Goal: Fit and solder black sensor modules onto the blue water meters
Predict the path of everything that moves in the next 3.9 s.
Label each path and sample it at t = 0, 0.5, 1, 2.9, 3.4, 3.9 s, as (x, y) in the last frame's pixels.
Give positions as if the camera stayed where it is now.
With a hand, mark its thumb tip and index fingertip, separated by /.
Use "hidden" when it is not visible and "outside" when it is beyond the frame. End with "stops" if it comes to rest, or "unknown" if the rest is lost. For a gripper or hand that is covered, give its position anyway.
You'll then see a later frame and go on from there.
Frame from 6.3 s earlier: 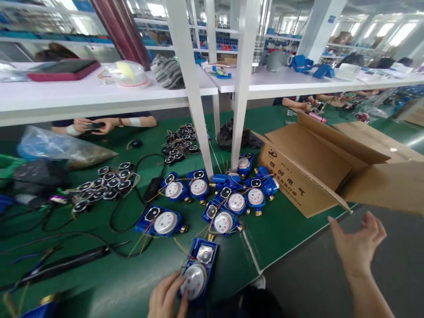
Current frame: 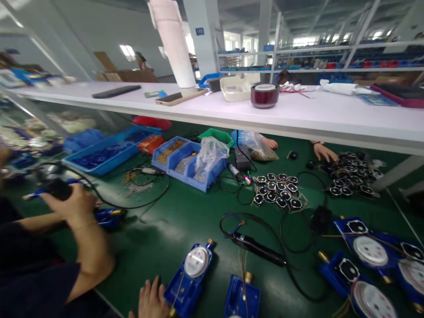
blue water meter: (242, 299) (242, 299) (242, 299) hidden hidden outside

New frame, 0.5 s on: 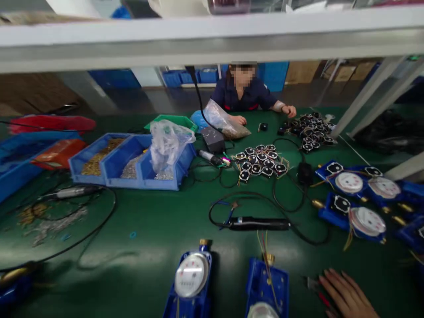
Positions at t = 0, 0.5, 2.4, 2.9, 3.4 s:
red and grey cutting pliers: (318, 292) (323, 280) hidden hidden (332, 307)
blue water meter: (267, 292) (267, 292) hidden hidden (275, 308)
right hand: (326, 304)/(317, 279) (336, 301)/(330, 278) unknown

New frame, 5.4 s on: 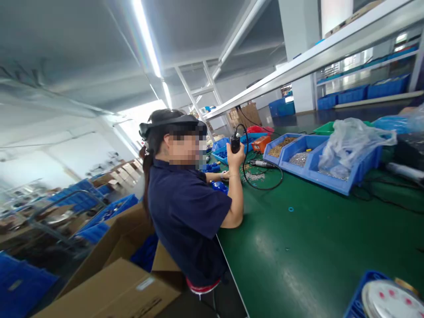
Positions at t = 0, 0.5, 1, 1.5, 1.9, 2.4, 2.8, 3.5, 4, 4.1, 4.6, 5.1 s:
blue water meter: (361, 296) (361, 296) (361, 296) (361, 296) (361, 296) (361, 296) (361, 296) (361, 296) (361, 296) (361, 296) (387, 307) (365, 309)

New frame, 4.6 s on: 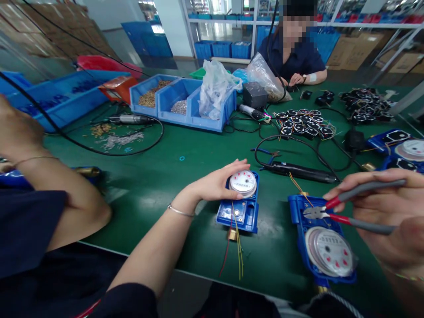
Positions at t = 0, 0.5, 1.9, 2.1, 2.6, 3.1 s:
red and grey cutting pliers: (341, 209) (379, 208) (291, 180) (275, 183) stops
blue water meter: (239, 201) (234, 209) (263, 221) (262, 221) stops
left hand: (243, 199)/(250, 169) (240, 235)/(227, 200) (246, 215)/(238, 190) (245, 219)/(239, 197) (246, 217)/(238, 192) (250, 216)/(241, 191)
right hand: (423, 225)/(386, 184) outside (305, 188)/(306, 159) (280, 193)/(283, 165) (275, 198)/(283, 170) (273, 191)/(286, 169)

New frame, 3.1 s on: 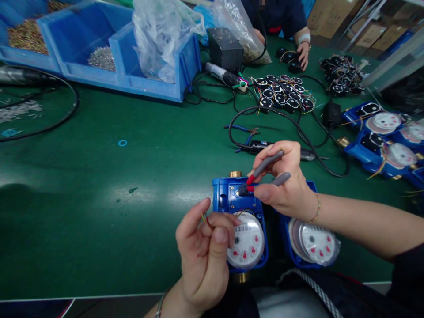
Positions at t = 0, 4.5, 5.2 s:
red and grey cutting pliers: (256, 182) (336, 196) hidden
blue water meter: (240, 226) hidden (235, 215)
black sensor module with wires: hidden (309, 106) (402, 176)
right hand: (255, 195)/(269, 158) (301, 109)/(306, 97) (385, 195)/(415, 151)

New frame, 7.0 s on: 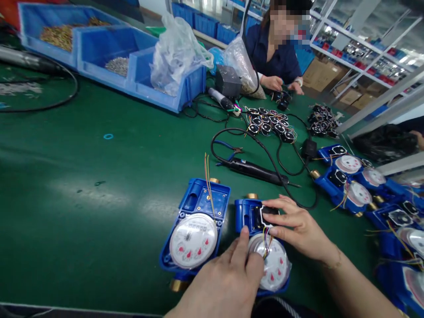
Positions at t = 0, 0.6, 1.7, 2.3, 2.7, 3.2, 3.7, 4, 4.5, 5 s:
left hand: (235, 285)/(254, 264) (254, 277)/(259, 256) (249, 281)/(258, 261) (243, 270)/(254, 261) (244, 267)/(255, 263) (242, 268)/(255, 261) (244, 271)/(255, 264) (246, 272)/(256, 262) (242, 271)/(256, 261) (235, 276)/(256, 262)
right hand: (271, 232)/(262, 219) (275, 235)/(269, 221) (273, 234)/(267, 224) (273, 216)/(274, 196) (271, 216)/(269, 202) (279, 233)/(266, 210) (280, 235)/(268, 215) (280, 234)/(268, 215) (279, 234)/(265, 215) (277, 230)/(263, 214)

